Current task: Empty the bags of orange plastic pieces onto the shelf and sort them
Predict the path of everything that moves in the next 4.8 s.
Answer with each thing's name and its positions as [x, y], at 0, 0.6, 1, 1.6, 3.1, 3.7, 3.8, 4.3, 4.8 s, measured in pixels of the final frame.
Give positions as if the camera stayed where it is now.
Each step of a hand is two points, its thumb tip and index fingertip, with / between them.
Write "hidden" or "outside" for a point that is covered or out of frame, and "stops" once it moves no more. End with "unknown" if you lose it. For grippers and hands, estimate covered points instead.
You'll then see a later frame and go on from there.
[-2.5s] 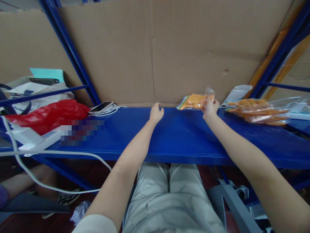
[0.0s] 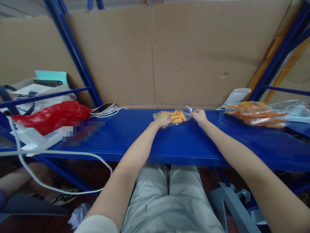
bunch of small orange plastic pieces: [176, 118] [174, 119] [174, 119] [174, 119] [175, 120] [169, 119] [168, 117] [170, 114] [172, 112]
left hand: [173, 116]/[175, 114] [166, 113]/[166, 114] [166, 113]/[166, 115] [166, 113]/[165, 111] [159, 117]/[159, 117] [157, 116]/[155, 116] [156, 116]/[153, 115] [157, 115]/[156, 115] [165, 107]/[165, 112]
right hand: [191, 114]/[191, 114] [192, 111]/[189, 105] [186, 115]/[181, 116] [186, 113]/[184, 116] [195, 110]/[193, 107] [177, 117]/[175, 116] [173, 123]/[171, 119] [179, 122]/[177, 121] [186, 114]/[184, 115]

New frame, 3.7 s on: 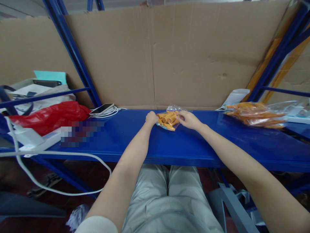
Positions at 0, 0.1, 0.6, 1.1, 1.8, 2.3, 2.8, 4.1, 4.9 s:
clear plastic bag with colorful header: [169, 119] [167, 117] [169, 114] [172, 112] [174, 110] [176, 109] [175, 108] [174, 109] [177, 109]
bunch of small orange plastic pieces: [169, 120] [167, 118] [169, 115] [171, 113] [174, 111] stops
left hand: [156, 117]/[154, 116] [155, 116]/[152, 116] [156, 115]/[155, 115] [164, 107]/[164, 113] [165, 110]/[165, 111] [166, 105]/[167, 106] [165, 107]/[167, 106] [162, 110]/[166, 106] [168, 105]/[167, 104]
right hand: [177, 118]/[175, 117] [172, 123]/[171, 120] [178, 122]/[176, 122] [185, 115]/[183, 115] [187, 109]/[184, 111] [187, 107]/[187, 109] [185, 105]/[189, 106] unknown

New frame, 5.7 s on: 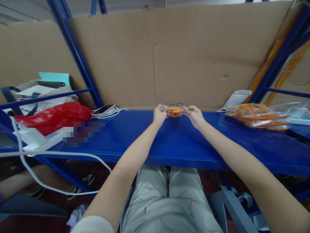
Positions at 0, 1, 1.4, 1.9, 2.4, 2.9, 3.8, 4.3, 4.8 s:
left hand: [166, 108]/[167, 108] [169, 112]/[168, 105] [171, 112]/[169, 109] [170, 110]/[171, 108] [170, 109]/[170, 111] [173, 107]/[173, 105] [172, 112]/[173, 108] [175, 113]/[174, 111] [175, 113]/[173, 105]
right hand: [182, 107]/[187, 109] [179, 110]/[182, 107] [183, 107]/[184, 108] [183, 107]/[183, 107] [178, 111]/[179, 112] [180, 108]/[182, 109] [179, 111]/[182, 109] [180, 109]/[181, 108] [181, 109]/[182, 111]

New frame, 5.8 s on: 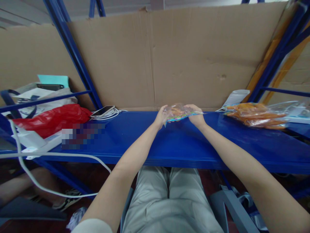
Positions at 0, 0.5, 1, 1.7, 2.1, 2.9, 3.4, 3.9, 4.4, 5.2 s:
clear plastic bag with colorful header: [179, 113] [181, 109] [176, 112] [175, 117] [175, 120] [174, 119] [173, 119] [176, 122] [181, 118] [178, 100]
left hand: [172, 110]/[169, 105] [169, 104]/[170, 103] [163, 103]/[163, 98] [165, 108]/[166, 108] [163, 107]/[162, 109] [161, 106]/[161, 107] [156, 108]/[157, 110] [161, 110]/[162, 111] [164, 107]/[165, 111] [168, 105]/[166, 113]
right hand: [185, 109]/[183, 109] [187, 103]/[185, 101] [181, 109]/[178, 106] [186, 101]/[183, 109] [183, 108]/[187, 108] [179, 117]/[183, 118] [186, 112]/[187, 112] [189, 108]/[190, 110] [193, 101]/[194, 106] [193, 101]/[192, 108]

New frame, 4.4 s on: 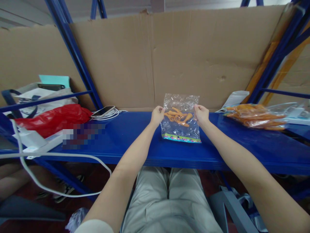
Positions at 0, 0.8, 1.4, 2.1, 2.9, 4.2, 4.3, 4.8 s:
clear plastic bag with colorful header: [181, 118] [178, 101] [174, 99] [172, 104] [170, 118] [169, 116] [171, 112] [163, 114]
left hand: [164, 108]/[165, 111] [168, 106]/[167, 114] [162, 108]/[162, 115] [160, 108]/[160, 112] [158, 116]/[157, 111] [156, 112]/[154, 105] [158, 111]/[154, 102] [174, 125]/[172, 117]
right hand: [193, 101]/[194, 107] [193, 102]/[191, 109] [185, 104]/[188, 111] [184, 106]/[186, 113] [181, 117]/[181, 118] [180, 118]/[181, 118] [180, 116]/[182, 117] [181, 117]/[181, 112]

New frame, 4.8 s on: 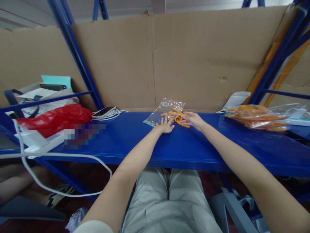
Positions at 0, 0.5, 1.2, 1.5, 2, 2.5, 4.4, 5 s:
clear plastic bag with colorful header: [164, 114] [138, 116] [126, 113] stops
bunch of small orange plastic pieces: [177, 117] [177, 117] [177, 117] [177, 117] [177, 116] [181, 116] [185, 115] [185, 115]
clear bag of long orange plastic pieces: [254, 114] [254, 114] [254, 114] [254, 114] [254, 114] [254, 114] hidden [220, 95]
left hand: [175, 125]/[173, 118] [154, 121]/[149, 115] [139, 117]/[136, 114] [138, 115]/[134, 115] [147, 113]/[144, 111] [170, 115]/[174, 115] [183, 121]/[185, 118] [174, 113]/[177, 107]
right hand: [182, 117]/[181, 112] [182, 118]/[180, 115] [182, 118]/[179, 116] [182, 118]/[179, 116] [182, 118]/[180, 119] unknown

